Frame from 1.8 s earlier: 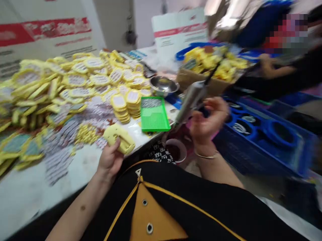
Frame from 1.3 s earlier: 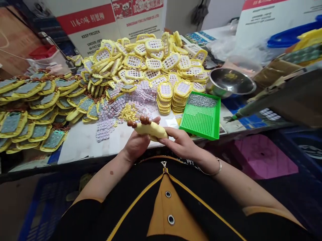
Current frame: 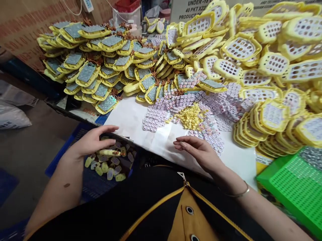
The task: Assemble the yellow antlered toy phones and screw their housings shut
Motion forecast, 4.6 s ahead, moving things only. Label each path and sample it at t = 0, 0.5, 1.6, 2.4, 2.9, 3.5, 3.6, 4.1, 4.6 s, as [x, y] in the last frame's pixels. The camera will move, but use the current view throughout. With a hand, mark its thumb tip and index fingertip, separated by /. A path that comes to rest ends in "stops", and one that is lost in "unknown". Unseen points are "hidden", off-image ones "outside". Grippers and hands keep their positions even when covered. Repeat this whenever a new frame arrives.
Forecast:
yellow antlered back housing with circuit board: [148, 82] [148, 81] [245, 142] [220, 131] [235, 137] [259, 153] [260, 152] [236, 133] [273, 150]
yellow front housing with keypad: [273, 116] [273, 116] [273, 116] [287, 106] [231, 139] [241, 156] [244, 156] [252, 149] [255, 152]
left hand: [120, 142]/[121, 129] [152, 94]/[146, 89] [231, 140]/[217, 132] [213, 125]/[211, 124] [221, 128]/[218, 129] [243, 148]/[234, 144] [242, 147]/[233, 143] [223, 124]/[216, 113] [245, 138]/[240, 138]
right hand: [181, 144]/[176, 141] [188, 148]/[183, 148] [234, 154]/[214, 148] [288, 130]/[270, 128] [254, 155]/[240, 141] [249, 150]/[214, 138] [255, 154]/[218, 138] [267, 157]/[227, 141] [267, 160]/[224, 142]

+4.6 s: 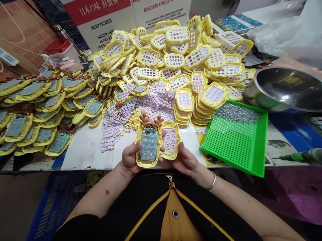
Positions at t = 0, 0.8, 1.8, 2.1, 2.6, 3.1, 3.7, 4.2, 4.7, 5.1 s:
yellow antlered back housing with circuit board: [149, 145] [154, 136] [159, 139] [158, 139] [164, 140] [162, 148] [161, 141] [166, 142] [162, 143] [165, 138]
yellow front housing with keypad: [170, 141] [165, 140] [166, 141] [165, 141] [169, 149] [164, 152] [162, 142] [166, 142] [161, 144] [164, 139]
left hand: [141, 141]/[159, 133] [160, 134]/[156, 121] [169, 141]/[161, 124] [168, 141]/[159, 124] [173, 146]/[162, 128] [166, 142]/[163, 136] [164, 139]/[162, 134] [164, 143]/[163, 136] [163, 147]/[168, 137] [161, 145]/[163, 134]
right hand: [180, 142]/[160, 138] [164, 151]/[156, 139] [161, 154]/[155, 141] [160, 156]/[155, 144] [157, 157]/[152, 146] [160, 156]/[158, 152] [164, 145]/[160, 143] [165, 147]/[164, 140] [163, 144]/[165, 136] [171, 140]/[174, 138]

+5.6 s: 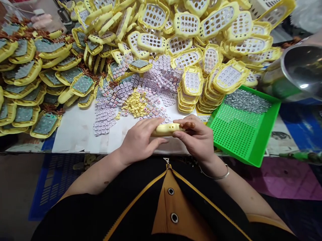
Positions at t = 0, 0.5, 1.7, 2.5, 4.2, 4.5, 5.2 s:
yellow antlered back housing with circuit board: [168, 129] [168, 129] [160, 123] [145, 118] [190, 138] [223, 133] [221, 127]
yellow front housing with keypad: [168, 130] [168, 130] [160, 124] [144, 119] [189, 139] [222, 134] [221, 128]
grey electric screwdriver: [312, 157] [312, 157] [312, 157] [312, 157] [312, 157] hidden outside
left hand: [167, 139]/[168, 121] [160, 134]/[165, 126] [159, 129]/[161, 120] [131, 109]/[154, 96] [198, 131]/[198, 128] [242, 134]/[234, 125] [237, 125]/[228, 118]
right hand: [172, 133]/[173, 124] [170, 135]/[174, 118] [166, 127]/[163, 115] [144, 135]/[146, 116] unknown

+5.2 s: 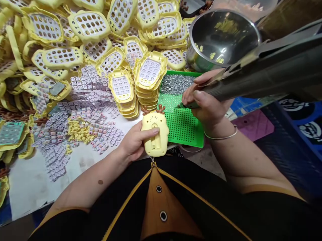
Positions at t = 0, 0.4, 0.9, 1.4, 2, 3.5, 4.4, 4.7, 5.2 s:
yellow antlered back housing with circuit board: [155, 134] [155, 134] [157, 134] [158, 133] [158, 133] [159, 134] [154, 127] stops
yellow front housing with keypad: [155, 135] [155, 135] [157, 135] [158, 135] [158, 134] [159, 136] [154, 129] stops
grey electric screwdriver: [257, 79] [255, 83] [276, 104] [270, 104] [272, 71] [260, 86] [278, 74] [271, 75] [259, 71]
left hand: [162, 130]/[161, 120] [163, 132]/[162, 120] [168, 133]/[165, 118] [170, 132]/[166, 117] [168, 129]/[166, 117] [170, 132]/[167, 120] [159, 122]/[155, 110] [162, 129]/[153, 108] [162, 128]/[154, 112]

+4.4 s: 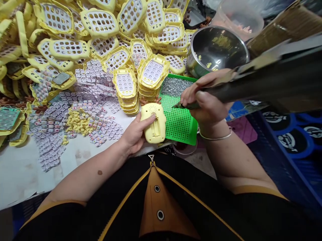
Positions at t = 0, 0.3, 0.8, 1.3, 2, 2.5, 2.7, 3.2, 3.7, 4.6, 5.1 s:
yellow antlered back housing with circuit board: [153, 123] [153, 122] [152, 121] [152, 121] [152, 123] [152, 122] [152, 122] [152, 122] [152, 122] [152, 123] [140, 144]
yellow front housing with keypad: [153, 124] [153, 123] [152, 123] [152, 122] [152, 124] [152, 124] [152, 123] [152, 123] [152, 124] [153, 124] [140, 145]
grey electric screwdriver: [257, 80] [253, 82] [245, 79] [263, 106] [255, 144] [252, 101] [251, 87] [241, 76] [255, 173] [238, 164] [208, 195]
left hand: [159, 117]/[155, 107] [161, 124]/[153, 106] [161, 123]/[154, 109] [161, 123]/[152, 110] [164, 124]/[152, 110] [162, 123]/[151, 109] [162, 123]/[151, 108] [161, 122]/[151, 110] [161, 121]/[149, 110] [159, 121]/[149, 111] [143, 141]/[142, 132]
right hand: [203, 95]/[204, 86] [187, 101]/[188, 90] [182, 100]/[183, 92] [214, 113]/[222, 100] [193, 164]/[199, 156] unknown

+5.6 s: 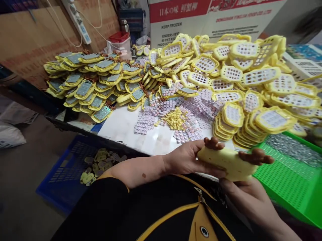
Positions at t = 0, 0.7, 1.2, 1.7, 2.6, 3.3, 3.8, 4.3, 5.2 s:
yellow antlered back housing with circuit board: [227, 163] [104, 161] hidden hidden hidden hidden hidden hidden hidden
yellow front housing with keypad: [227, 163] [104, 161] hidden hidden hidden hidden hidden hidden hidden
yellow antlered back housing with circuit board: [137, 94] [137, 94] [137, 93] [159, 113] [179, 133] [177, 134] [184, 138] [182, 130] [194, 136]
yellow front housing with keypad: [233, 114] [233, 114] [233, 114] [233, 114] [237, 108] [209, 136] [214, 145] [211, 131] [213, 135]
left hand: [229, 180]/[229, 155] [116, 132]/[118, 125] [142, 96]/[137, 91] [163, 114]/[160, 108] [186, 128]/[191, 120] [183, 128]/[190, 133] [191, 127]/[196, 137] [190, 115]/[192, 121] [210, 127]/[202, 123]
right hand: [215, 184]/[207, 170] [173, 166]/[168, 159] [177, 163]/[171, 160] [189, 146]/[181, 140] [243, 120]/[232, 123] [231, 150]/[220, 136] [229, 144]/[195, 140] [210, 138]/[193, 129] [205, 143]/[191, 138]

